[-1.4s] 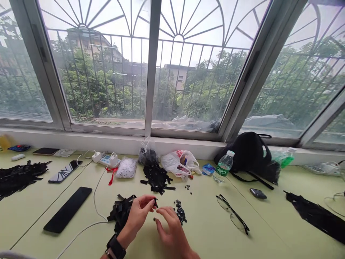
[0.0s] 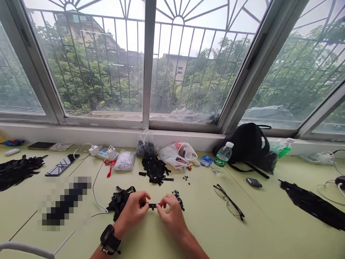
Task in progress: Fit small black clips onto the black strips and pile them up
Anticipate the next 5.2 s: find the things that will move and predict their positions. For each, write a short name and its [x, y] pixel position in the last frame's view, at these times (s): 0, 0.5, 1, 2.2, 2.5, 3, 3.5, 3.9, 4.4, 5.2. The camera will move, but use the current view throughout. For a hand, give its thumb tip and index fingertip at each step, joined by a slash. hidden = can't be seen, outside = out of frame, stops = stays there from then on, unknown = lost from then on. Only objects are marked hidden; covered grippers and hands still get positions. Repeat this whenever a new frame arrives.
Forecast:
left hand: [148, 204]/[151, 202] [147, 208]/[152, 206] [148, 207]/[153, 206] [151, 211]/[159, 206] [152, 210]/[159, 202] [154, 212]/[159, 199] [154, 212]/[160, 199] [155, 212]/[160, 198] [155, 212]/[159, 195] [155, 214]/[159, 195]
right hand: [160, 204]/[163, 210] [161, 207]/[162, 212] [161, 203]/[163, 210] [177, 191]/[177, 195] [178, 193]/[176, 194] [177, 191]/[175, 190] [176, 191]/[175, 192] [176, 186]/[175, 188] [157, 203]/[156, 200] [160, 205]/[158, 213]

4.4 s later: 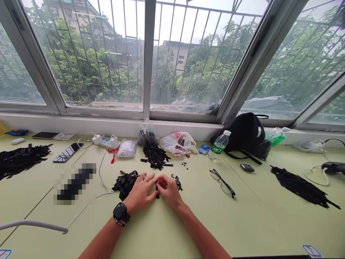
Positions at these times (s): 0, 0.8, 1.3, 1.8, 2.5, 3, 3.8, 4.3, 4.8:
black strip: [157, 190] [157, 190] [157, 184] [158, 183] [155, 171] stops
black strip: hidden hidden hidden [140, 177] [144, 171] [156, 179] [156, 190] [149, 186] [150, 181]
left hand: [156, 193]/[160, 179] [156, 194]/[159, 179] [151, 187]/[157, 179] [138, 180]/[145, 174] [145, 172]/[146, 169] [157, 181]/[157, 177] [159, 186]/[158, 182] [151, 182]/[152, 181] [152, 179]/[148, 179]
right hand: [158, 185]/[156, 183] [160, 188]/[158, 194] [161, 190]/[157, 194] [162, 183]/[160, 184] [166, 178]/[163, 179] [157, 183]/[157, 185] [160, 180]/[160, 185] [177, 174]/[177, 176] [173, 181]/[172, 183]

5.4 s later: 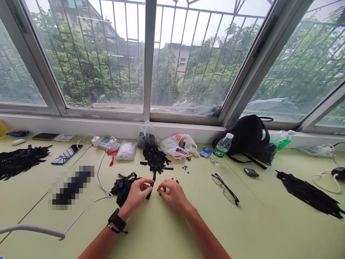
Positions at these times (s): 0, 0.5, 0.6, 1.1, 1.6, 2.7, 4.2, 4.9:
black strip: [150, 190] [154, 187] [155, 186] [156, 188] [157, 189] [157, 194] stops
left hand: [152, 188]/[155, 184] [154, 189]/[156, 186] [156, 189]/[156, 186] [155, 188]/[157, 185] [154, 189]/[155, 186] [159, 199]/[162, 191] [156, 199]/[161, 188] [156, 199]/[162, 185]
right hand: [162, 190]/[160, 192] [166, 187]/[165, 188] [167, 184]/[165, 184] [159, 187]/[162, 191] [162, 187]/[164, 190] [177, 178]/[176, 180] [176, 179]/[173, 180] [161, 190]/[156, 190]

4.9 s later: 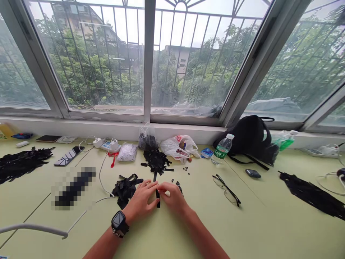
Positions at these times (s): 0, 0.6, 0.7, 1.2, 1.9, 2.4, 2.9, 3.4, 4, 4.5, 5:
black strip: [158, 197] [158, 199] [158, 199] [158, 200] [151, 185] [151, 170] hidden hidden hidden hidden hidden
black strip: [144, 165] [144, 165] [144, 165] [144, 165] [144, 165] [144, 165] [144, 164] [141, 161] [138, 180] [139, 180] [153, 178]
left hand: [157, 200]/[163, 186] [156, 200]/[163, 188] [155, 201]/[163, 189] [156, 201]/[163, 188] [151, 189]/[155, 179] [152, 187]/[155, 187] [152, 190]/[156, 192] [151, 190]/[155, 193] [162, 213]/[160, 214] [161, 206]/[158, 211] [151, 186]/[151, 188]
right hand: [162, 191]/[157, 192] [162, 195]/[158, 200] [162, 196]/[158, 201] [162, 199]/[160, 203] [156, 190]/[151, 189] [154, 171]/[151, 169] [146, 167]/[143, 164] [144, 160]/[142, 160] [145, 177]/[143, 173] [143, 179]/[142, 179] [156, 177]/[156, 174]

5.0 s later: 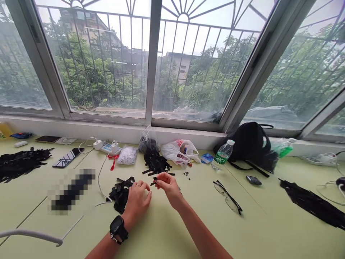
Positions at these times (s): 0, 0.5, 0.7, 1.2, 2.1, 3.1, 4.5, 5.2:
black strip: [154, 182] [155, 189] [157, 188] [157, 187] [151, 189] [158, 194] [157, 203] [158, 203]
left hand: [151, 191]/[151, 193] [156, 189]/[156, 186] [156, 189]/[154, 186] [157, 189]/[156, 189] [155, 188]/[153, 186] [155, 192]/[155, 193] [156, 204]/[164, 194] [157, 204]/[162, 194]
right hand: [156, 181]/[157, 178] [158, 188]/[159, 186] [162, 184]/[163, 183] [163, 185]/[161, 184] [164, 194]/[162, 196] [163, 191]/[165, 195] [176, 184]/[174, 185] [174, 184]/[173, 185]

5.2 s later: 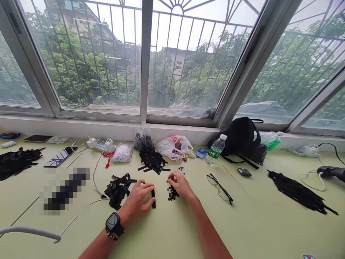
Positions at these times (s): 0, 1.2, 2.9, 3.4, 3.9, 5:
left hand: [153, 199]/[158, 189] [152, 201]/[157, 186] [153, 202]/[155, 186] [153, 202]/[155, 186] [151, 201]/[155, 186] [152, 191]/[152, 192]
right hand: [170, 179]/[169, 181] [160, 190]/[159, 189] unknown

